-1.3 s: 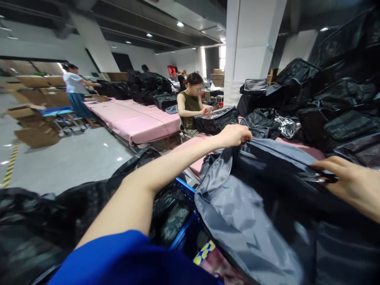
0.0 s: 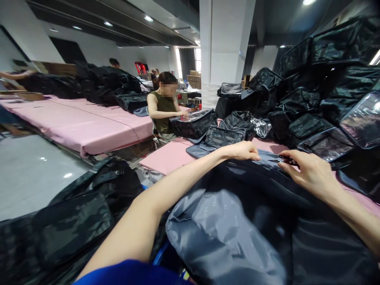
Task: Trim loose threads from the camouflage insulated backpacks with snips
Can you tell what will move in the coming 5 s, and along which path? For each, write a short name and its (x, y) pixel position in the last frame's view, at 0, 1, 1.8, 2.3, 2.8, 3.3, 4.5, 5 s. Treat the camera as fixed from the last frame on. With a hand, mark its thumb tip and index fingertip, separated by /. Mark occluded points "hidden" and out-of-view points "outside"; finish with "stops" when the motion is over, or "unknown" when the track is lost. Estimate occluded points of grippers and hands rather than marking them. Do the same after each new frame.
camouflage backpack with gray lining: (267, 222) (268, 221) (269, 225) (266, 224) (265, 224) (262, 220) (257, 213) (256, 210)
small thread snips: (285, 160) (271, 160) (280, 165) (279, 178) (281, 177) (279, 171) (267, 160) (295, 158)
left hand: (261, 159)/(250, 161) (258, 158)/(256, 159) (265, 167)/(262, 167) (254, 175)/(258, 175) (262, 168)/(256, 173) (257, 164)/(257, 166) (243, 154)/(241, 158) (244, 154)/(242, 157)
right hand: (278, 163)/(279, 156) (275, 159)/(273, 158) (291, 167)/(285, 166) (288, 179)/(283, 175) (288, 179)/(284, 175) (287, 174)/(283, 170) (275, 161)/(271, 158) (287, 161)/(284, 157)

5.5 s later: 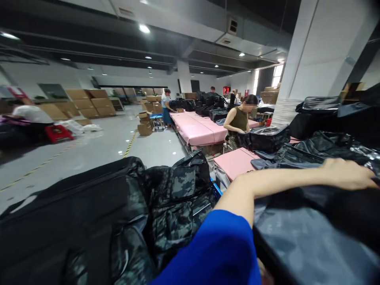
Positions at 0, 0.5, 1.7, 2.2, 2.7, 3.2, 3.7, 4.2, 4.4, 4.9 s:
camouflage backpack with gray lining: (321, 222) outside outside outside outside outside outside outside outside outside
left hand: outside/(370, 183) (339, 168)/(329, 168) outside outside outside outside outside outside outside outside

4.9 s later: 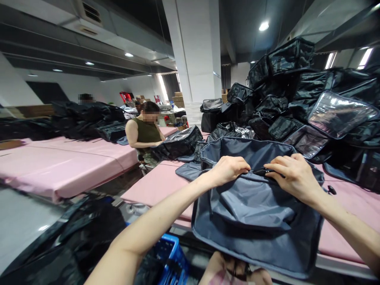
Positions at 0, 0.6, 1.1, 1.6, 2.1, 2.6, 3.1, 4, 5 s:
small thread snips: (262, 171) (261, 172) (256, 168) (274, 160) (296, 175) (279, 178) (272, 181) (266, 176) (279, 182)
left hand: (247, 170)/(249, 171) (247, 170)/(248, 172) (242, 167)/(243, 170) (244, 162)/(241, 171) (262, 164)/(259, 166) (244, 172)/(243, 175) stops
right hand: (268, 169)/(265, 167) (266, 170)/(264, 169) (261, 167)/(258, 166) (273, 164)/(272, 161) (300, 180)/(298, 174) (286, 180)/(282, 176) (279, 184)/(277, 179) (272, 175)/(269, 173) (285, 180)/(281, 178)

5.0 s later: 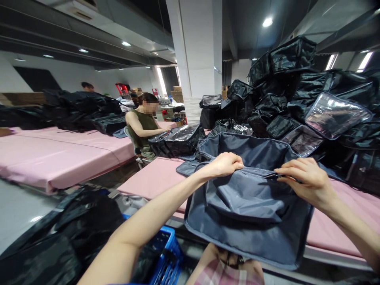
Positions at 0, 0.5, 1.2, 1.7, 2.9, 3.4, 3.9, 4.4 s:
camouflage backpack with gray lining: (249, 192) (252, 193) (250, 192) (248, 193) (246, 191) (246, 192) (258, 194) (247, 177)
small thread snips: (273, 176) (271, 175) (274, 176) (257, 172) (271, 171) (266, 176) hidden hidden
left hand: (241, 165)/(241, 171) (259, 179)/(252, 174) (244, 167)/(245, 174) (237, 166)/(237, 170) (236, 166)/(237, 170) (237, 165)/(237, 169) (196, 189)/(208, 187) (207, 144)/(211, 146)
right hand: (278, 174)/(275, 171) (280, 174)/(277, 170) (278, 179)/(277, 173) (262, 175)/(261, 171) (273, 173)/(272, 168) (273, 178)/(271, 173) unknown

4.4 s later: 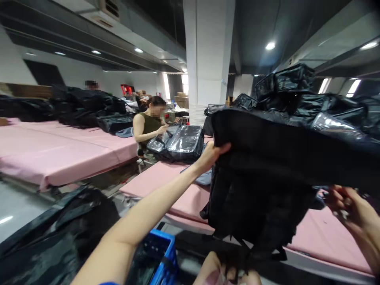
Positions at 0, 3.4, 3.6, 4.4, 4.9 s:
camouflage backpack with gray lining: (267, 182) (260, 199) (263, 197) (262, 202) (261, 199)
small thread snips: hidden (335, 184) (327, 183) (325, 211) (348, 208)

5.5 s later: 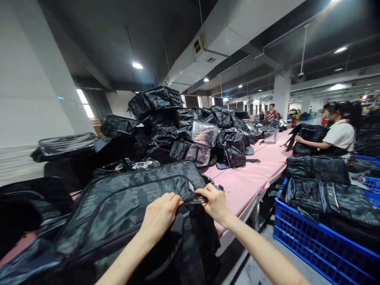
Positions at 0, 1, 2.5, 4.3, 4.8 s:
camouflage backpack with gray lining: (142, 230) (146, 243) (139, 243) (130, 258) (103, 252)
small thread snips: (199, 199) (199, 196) (183, 232) hidden (173, 245)
left hand: (178, 202)/(178, 207) (172, 200)/(173, 205) (157, 254)/(165, 252) outside/(144, 277) unknown
right hand: (200, 197)/(195, 193) (198, 200)/(200, 195) (180, 238)/(180, 231) unknown

